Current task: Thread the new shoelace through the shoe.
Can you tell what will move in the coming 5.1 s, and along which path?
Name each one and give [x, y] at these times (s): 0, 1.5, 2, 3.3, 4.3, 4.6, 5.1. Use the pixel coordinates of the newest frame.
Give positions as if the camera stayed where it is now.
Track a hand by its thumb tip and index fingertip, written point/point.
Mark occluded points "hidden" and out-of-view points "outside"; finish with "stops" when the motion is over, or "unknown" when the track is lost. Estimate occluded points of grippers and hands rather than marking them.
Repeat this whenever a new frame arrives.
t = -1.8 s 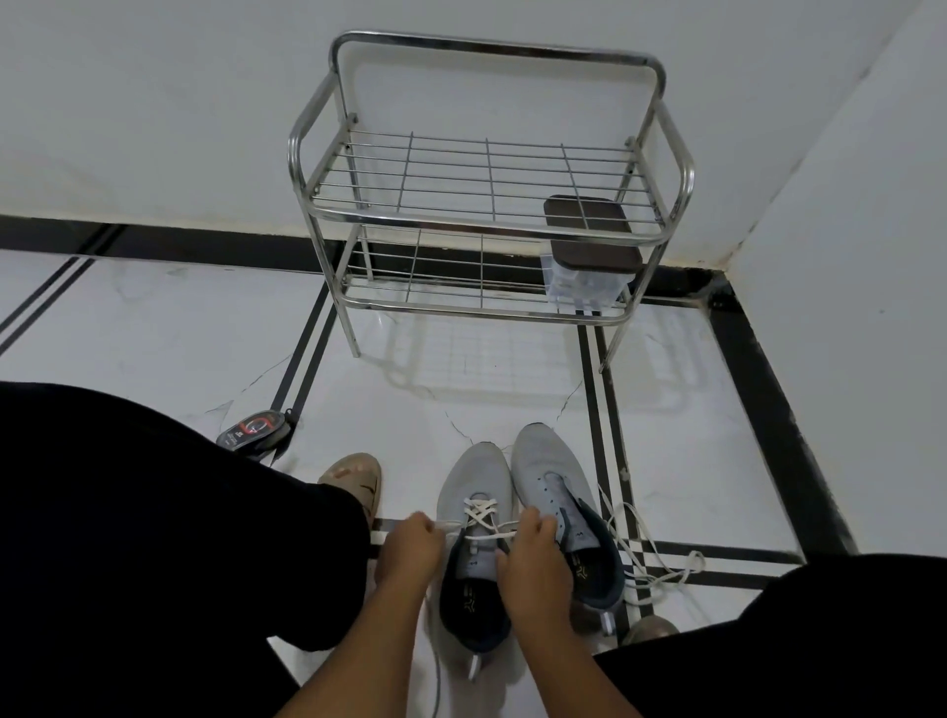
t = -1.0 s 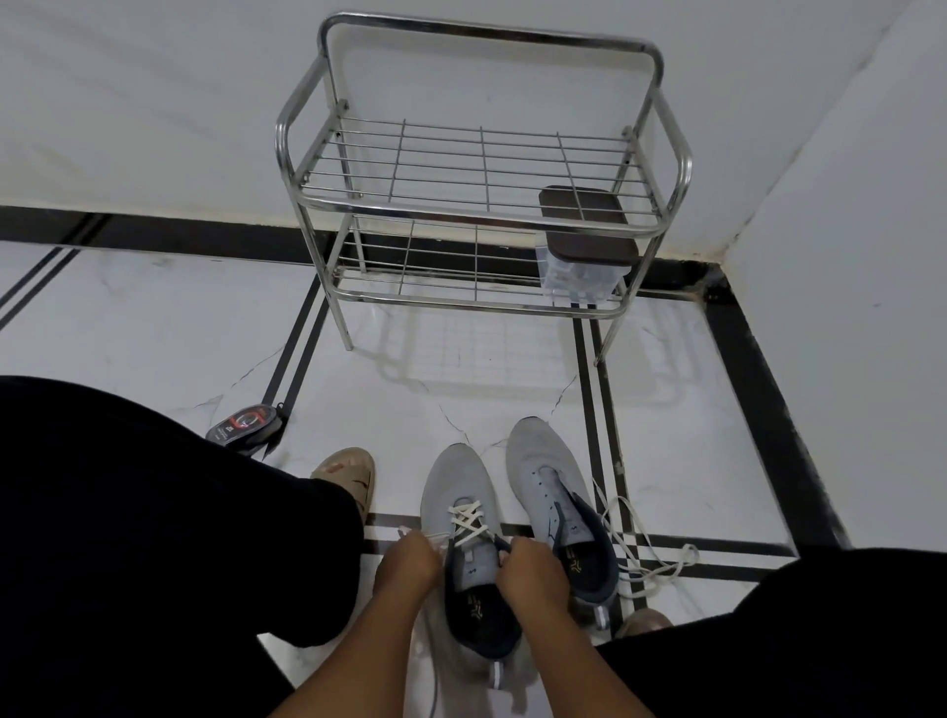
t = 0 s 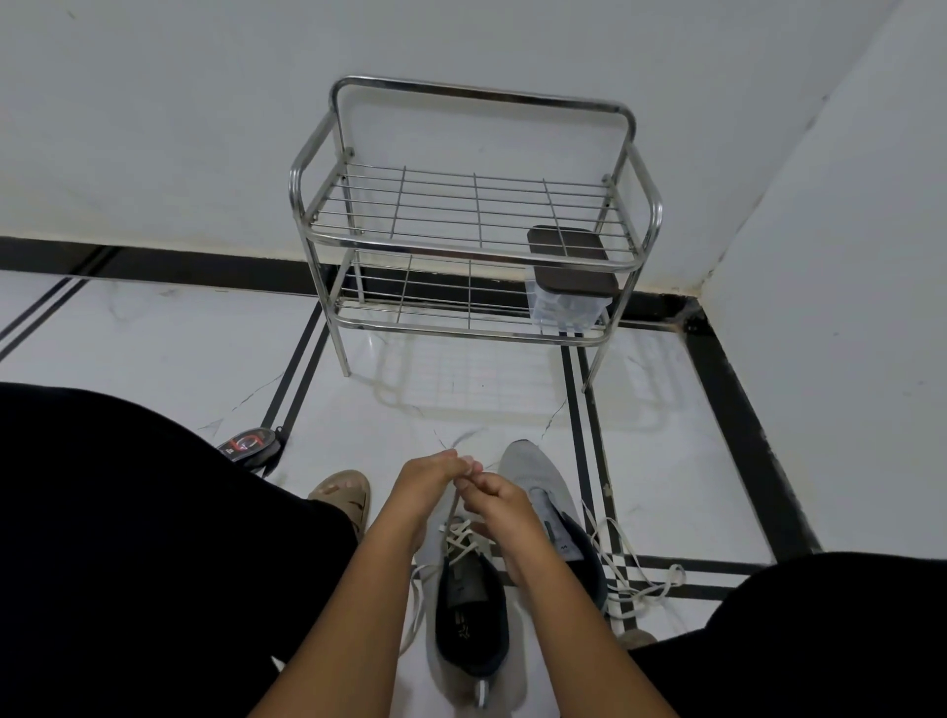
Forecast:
left hand: [469, 463]/[474, 462] [475, 504]/[478, 509] [453, 553]/[456, 559] [450, 551]/[434, 535] [441, 547]/[438, 545] [425, 554]/[431, 560] [441, 574]/[434, 568]
right hand: [457, 476]/[454, 475] [511, 507]/[504, 502] [495, 576]/[487, 572] [503, 567]/[494, 564] [508, 555]/[507, 551] [505, 555]/[502, 563] [511, 497]/[496, 474]

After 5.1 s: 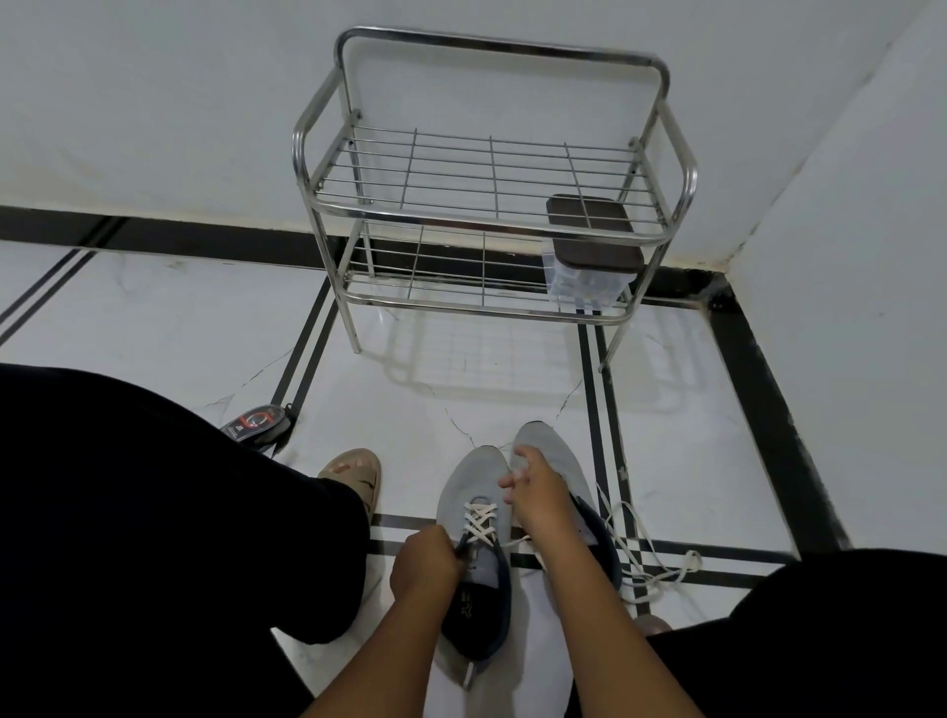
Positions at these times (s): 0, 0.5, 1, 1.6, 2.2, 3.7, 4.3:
left hand: [453, 557]/[446, 550] [440, 554]/[449, 549] [441, 544]/[451, 552] [447, 541]/[445, 553] [345, 445]/[348, 447] [476, 452]/[487, 454] [456, 450]/[460, 446]
right hand: [525, 482]/[509, 458] [477, 553]/[467, 551] [469, 542]/[462, 547] [486, 557]/[518, 556] [508, 592]/[518, 600] [480, 492]/[475, 492] [474, 480]/[470, 497]

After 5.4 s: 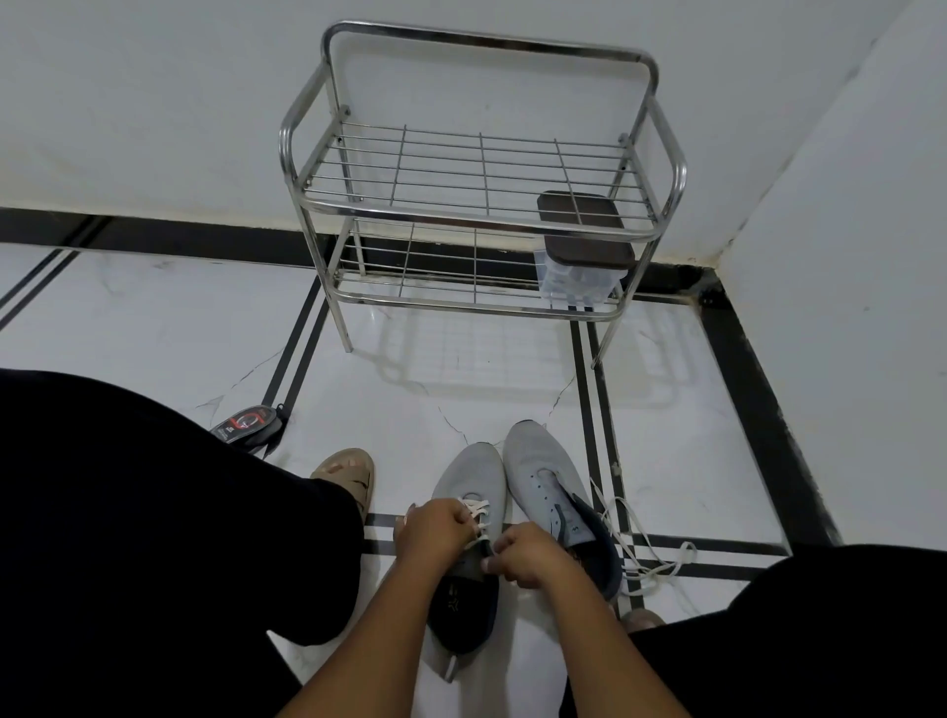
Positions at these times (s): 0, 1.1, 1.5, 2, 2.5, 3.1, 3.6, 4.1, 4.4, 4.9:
left hand: [469, 522]/[467, 530] [474, 539]/[471, 543] [451, 544]/[427, 523] [446, 552]/[424, 542] [449, 533]/[454, 545] [428, 537]/[431, 545] [456, 462]/[456, 477] [497, 409]/[479, 414] [507, 408]/[493, 415] [512, 411]/[502, 421]
right hand: [486, 566]/[491, 566] [498, 563]/[486, 561] [511, 551]/[505, 548] [584, 450]/[581, 453] [512, 533]/[510, 539] [519, 540]/[513, 548] [525, 423]/[508, 425] [513, 401]/[503, 404] [512, 402]/[511, 399] [516, 402]/[512, 395]

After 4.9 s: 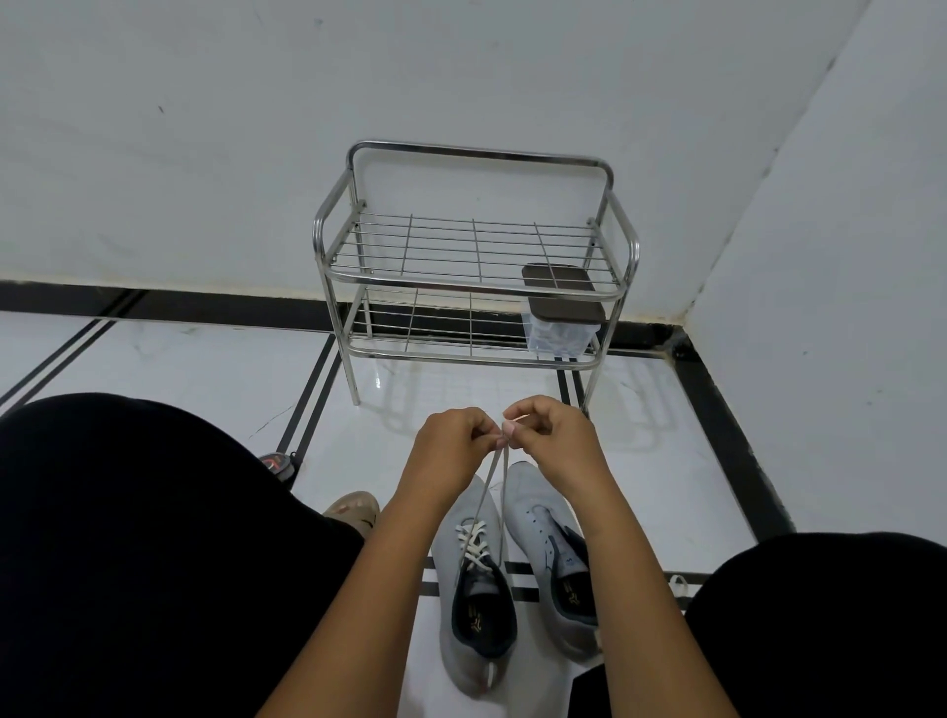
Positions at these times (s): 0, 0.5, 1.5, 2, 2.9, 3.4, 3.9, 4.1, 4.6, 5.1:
left hand: [504, 434]/[496, 442] [503, 443]/[502, 448] [434, 443]/[468, 475] [463, 483]/[491, 503] [425, 548]/[431, 550] [435, 559]/[439, 573] [432, 543]/[434, 543] [421, 545]/[421, 547] [436, 540]/[441, 535] [464, 540]/[480, 532]
right hand: [507, 426]/[503, 420] [527, 403]/[521, 396] [494, 468]/[476, 485] [483, 498]/[467, 496] [508, 560]/[516, 566] [504, 559]/[513, 579] [495, 529]/[490, 541] [508, 541]/[508, 551] [499, 532]/[492, 537] [478, 552]/[464, 543]

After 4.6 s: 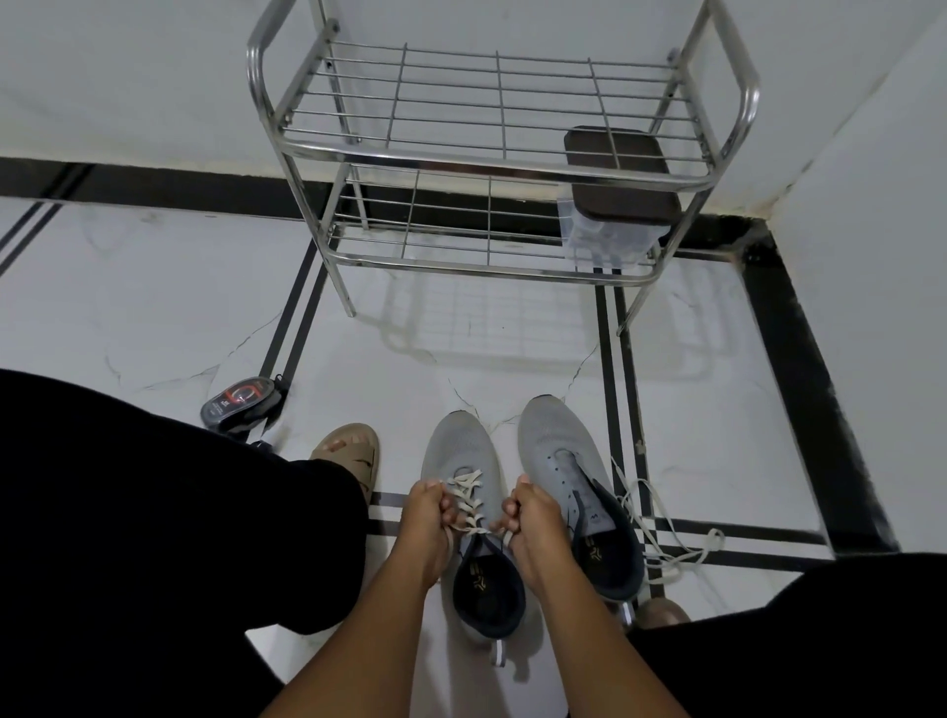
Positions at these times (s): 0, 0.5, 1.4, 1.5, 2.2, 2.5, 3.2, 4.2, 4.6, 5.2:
grey sneaker: [475, 527] [475, 527] [475, 527] [475, 527] [475, 527] [475, 527] [464, 517] [427, 503] [429, 495] [429, 495]
grey sneaker: [579, 497] [579, 497] [579, 497] [579, 497] [579, 497] [579, 497] [579, 497] [575, 499] [509, 515] [524, 539]
white shoelace: [469, 505] [481, 517] [479, 512] [479, 512] [472, 511] [470, 513] [459, 507] [432, 479] stops
left hand: [442, 493]/[446, 492] [473, 502]/[493, 494] [487, 505]/[490, 519] [490, 502]/[486, 522] [471, 516]/[466, 508] [470, 511]/[491, 507] [430, 508]/[436, 499] [437, 489]/[433, 461] [507, 503]/[498, 502] [527, 491]/[505, 495]
right hand: [516, 484]/[507, 494] [490, 509]/[474, 498] [486, 501]/[479, 500] [480, 508]/[471, 505] [487, 516]/[487, 511] [486, 510]/[482, 513] [519, 523]/[525, 535] [611, 528]/[613, 519] [585, 514]/[579, 515] [623, 468]/[619, 465]

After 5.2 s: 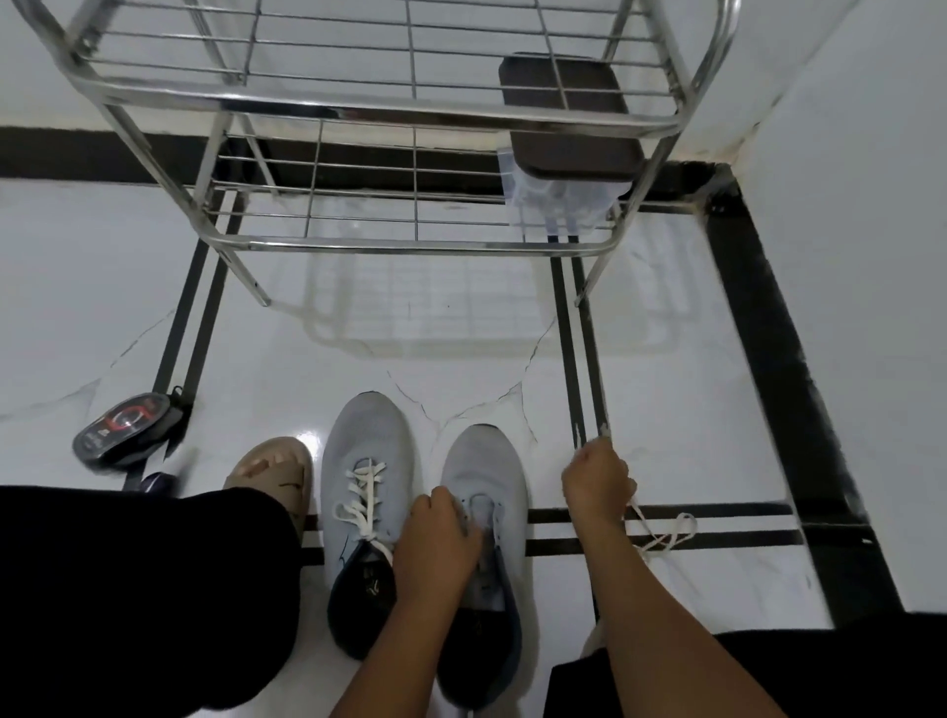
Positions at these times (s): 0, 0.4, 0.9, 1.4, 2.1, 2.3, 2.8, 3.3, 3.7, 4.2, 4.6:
grey sneaker: [481, 560] [485, 572] [487, 605] [485, 606] [491, 604] [495, 603] [490, 610] [491, 610] [491, 609] [491, 625] [487, 639]
white shoelace: [651, 526] [628, 516] [621, 518] [619, 517] [616, 514] [618, 526] [585, 540] [532, 549] [540, 545] [498, 517] [562, 438]
left hand: [480, 506]/[457, 511] [465, 513]/[466, 529] [471, 539]/[475, 555] [473, 545]/[478, 557] [458, 524]/[465, 526] [357, 470]/[365, 464] [456, 541]/[454, 545] [423, 463]/[412, 462] [457, 525]/[453, 514] [461, 500]/[467, 481] [545, 453]/[562, 468]
right hand: [587, 460]/[582, 457] [493, 478]/[487, 481] [489, 543]/[483, 546] [492, 544]/[477, 547] [514, 564]/[526, 555] [540, 579]/[538, 572] [528, 577]/[527, 571] [524, 577]/[530, 567] [518, 552]/[524, 565] [519, 508]/[511, 514] [583, 410]/[567, 413]

